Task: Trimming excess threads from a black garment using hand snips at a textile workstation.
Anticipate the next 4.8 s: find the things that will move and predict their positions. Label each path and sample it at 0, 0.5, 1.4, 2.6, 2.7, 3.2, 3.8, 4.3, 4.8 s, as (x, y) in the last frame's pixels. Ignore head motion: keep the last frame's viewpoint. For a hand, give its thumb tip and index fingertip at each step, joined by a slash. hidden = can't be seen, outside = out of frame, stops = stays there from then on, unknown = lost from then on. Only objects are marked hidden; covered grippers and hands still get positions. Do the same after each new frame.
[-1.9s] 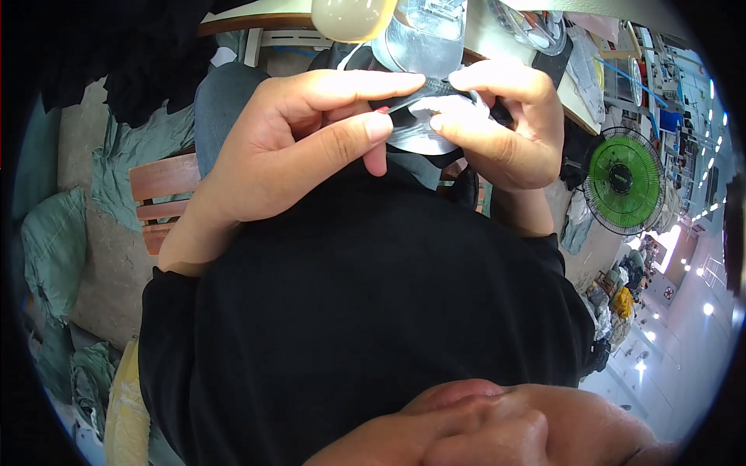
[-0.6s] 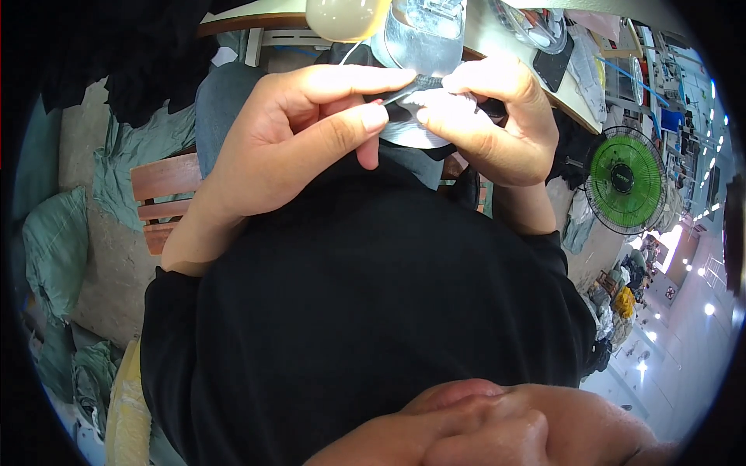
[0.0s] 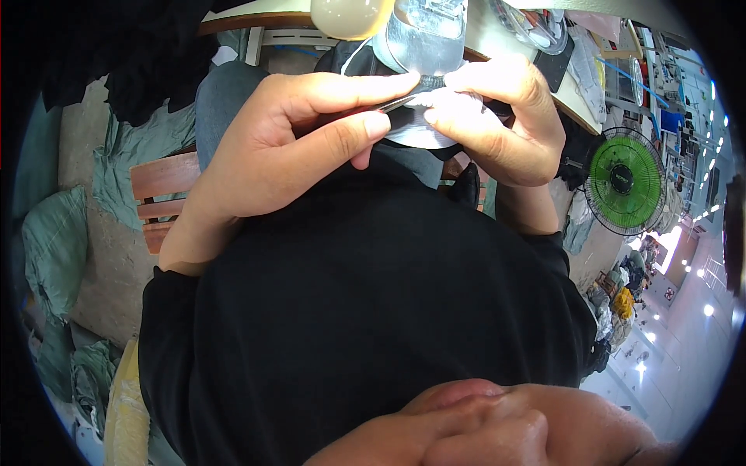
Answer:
red-handled thread snips: (373, 108) (373, 106) (351, 113) (353, 116) (355, 115) (384, 98) stops
left hand: (371, 124)/(415, 88) (372, 122)/(409, 90) (371, 117)/(400, 84) (371, 127)/(407, 94) (371, 127)/(406, 94) (375, 110)/(411, 86) (382, 118)/(410, 91) (381, 112)/(413, 89) (382, 117)/(406, 99)

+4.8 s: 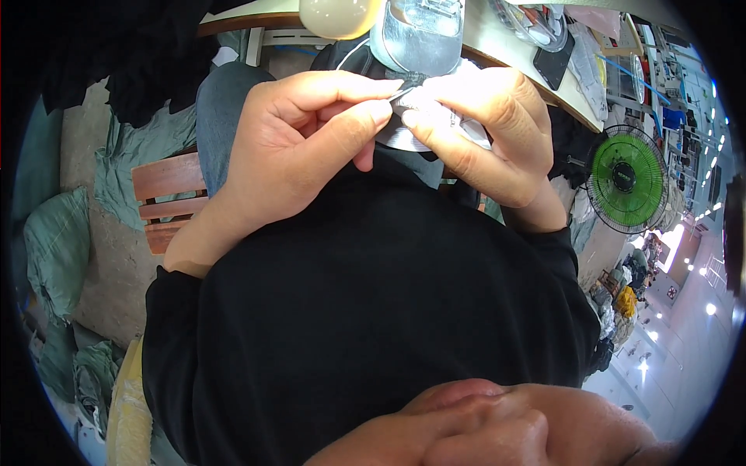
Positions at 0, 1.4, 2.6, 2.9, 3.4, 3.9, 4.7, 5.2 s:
red-handled thread snips: (382, 99) (378, 110) (388, 103) (381, 99) (381, 119) (378, 122) (379, 123) (385, 121)
black garment with white band and label: (401, 107) (409, 112) (412, 112) (410, 112) (417, 116) stops
left hand: (379, 116)/(403, 98) (370, 126)/(411, 98) (379, 119)/(410, 102) (368, 108)/(409, 89) (380, 136)/(419, 95) (379, 140)/(420, 100) (375, 141)/(410, 109) (377, 137)/(414, 110)
right hand: (431, 124)/(432, 111) (436, 131)/(442, 123) (421, 148)/(412, 142) (429, 145)/(424, 140) (441, 139)/(442, 137) (435, 148)/(433, 139) stops

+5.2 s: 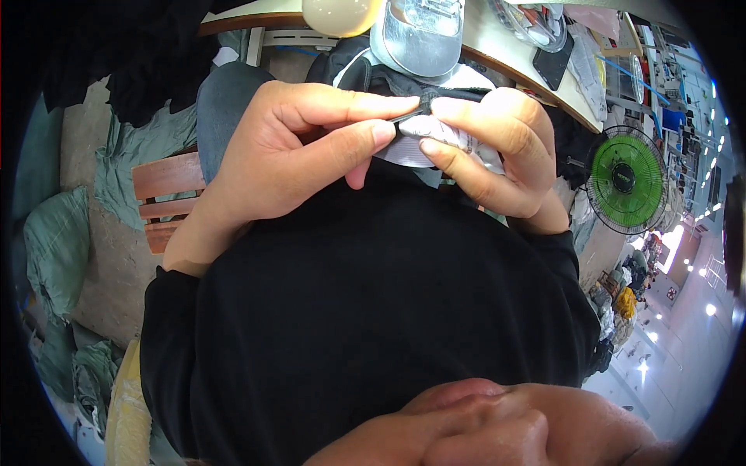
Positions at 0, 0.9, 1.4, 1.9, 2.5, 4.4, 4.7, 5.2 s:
red-handled thread snips: (385, 120) (386, 122) (389, 119) (390, 121) (384, 130) (358, 142) (358, 141) (378, 138)
left hand: (377, 136)/(413, 109) (376, 138)/(414, 112) (379, 132)/(412, 112) (378, 132)/(413, 110) (376, 141)/(417, 116) (381, 153)/(416, 127) (380, 152)/(414, 129) (373, 155)/(416, 126)
right hand: (435, 150)/(431, 141) (435, 148)/(429, 140) (434, 142)/(427, 138) (437, 141)/(432, 138) (435, 146)/(435, 147) (434, 149)/(438, 151) stops

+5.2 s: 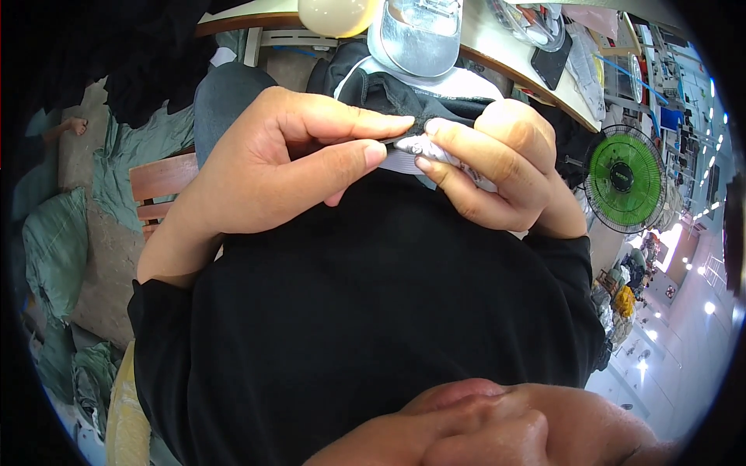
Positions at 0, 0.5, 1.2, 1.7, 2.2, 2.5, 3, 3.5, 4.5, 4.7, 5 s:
red-handled thread snips: (375, 140) (372, 144) (367, 114) (366, 103) (374, 126) (378, 134) (373, 126) (351, 102) (350, 111) stops
black garment with white band and label: (418, 121) (416, 123) (423, 135) (419, 129) (422, 134) (425, 139) (422, 133) (417, 135) (407, 146) stops
left hand: (370, 156)/(414, 127) (373, 162)/(414, 133) (395, 125)/(401, 110) (400, 110)/(401, 96) (387, 114)/(410, 95) (378, 120)/(412, 99) (385, 117)/(411, 96) (360, 123)/(384, 85) unknown
right hand: (429, 149)/(439, 154) (432, 156)/(449, 159) (430, 115)/(434, 102) (453, 87)/(431, 80) (453, 94)/(426, 91) (453, 97)/(419, 97) (460, 92)/(429, 90) (460, 95)/(438, 90) (425, 109)/(406, 105) (424, 109)/(405, 105) (432, 102)/(414, 98)

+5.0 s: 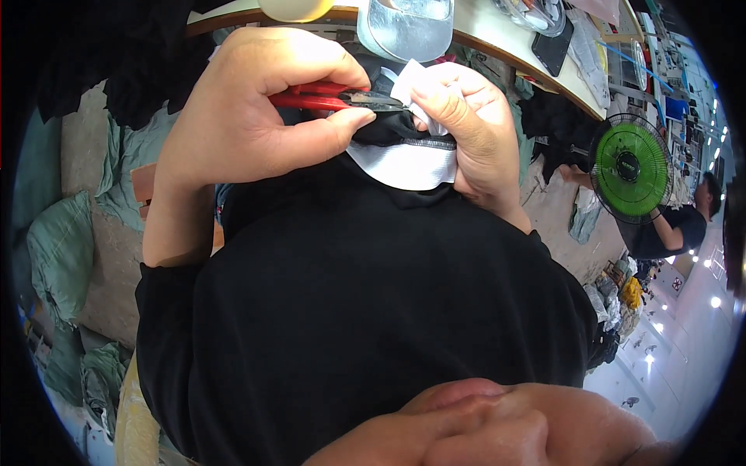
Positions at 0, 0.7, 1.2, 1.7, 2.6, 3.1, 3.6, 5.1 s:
red-handled thread snips: (337, 98) (340, 98) (345, 98) (330, 97) (340, 109) (331, 114) (333, 115) (413, 73)
black garment with white band and label: (400, 132) (395, 134) (395, 133) (394, 132) (398, 141) (393, 142) (396, 142) (456, 103)
left hand: (343, 118)/(353, 87) (345, 123)/(359, 99) (362, 122)/(365, 107) (348, 119)/(352, 101) (346, 126)/(357, 98) (340, 130)/(350, 103) (344, 131)/(356, 101) (444, 89)/(448, 41)
right hand: (425, 88)/(406, 86) (422, 91)/(400, 93) (416, 90)/(396, 94) (418, 92)/(400, 93) (402, 100)/(389, 94) (397, 104)/(385, 98) (400, 102)/(387, 96) (519, 67)/(490, 35)

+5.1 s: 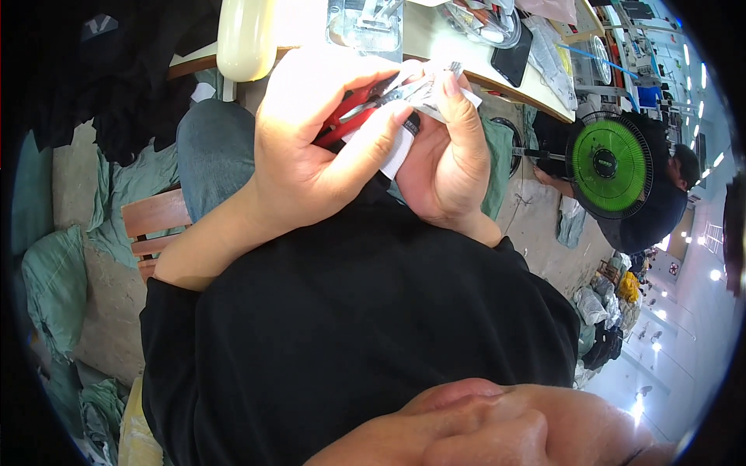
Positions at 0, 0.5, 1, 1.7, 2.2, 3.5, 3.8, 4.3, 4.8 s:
red-handled thread snips: (362, 106) (358, 107) (358, 106) (353, 105) (319, 89) (325, 97) (319, 93) (317, 94) (323, 101)
black garment with white band and label: (406, 128) (399, 132) (395, 133) (391, 131) (378, 136) (379, 148) stops
left hand: (392, 117)/(391, 72) (390, 108)/(396, 69) (389, 110)/(391, 74) (388, 111)/(384, 72) (379, 96)/(356, 57) (369, 111)/(361, 100) (361, 107)/(357, 95) (357, 108)/(354, 98) (362, 112)/(358, 98)
right hand: (461, 85)/(432, 59) (452, 82)/(421, 56) (446, 80)/(411, 52) (444, 81)/(410, 50) (431, 87)/(404, 65) (408, 90)/(391, 73) stops

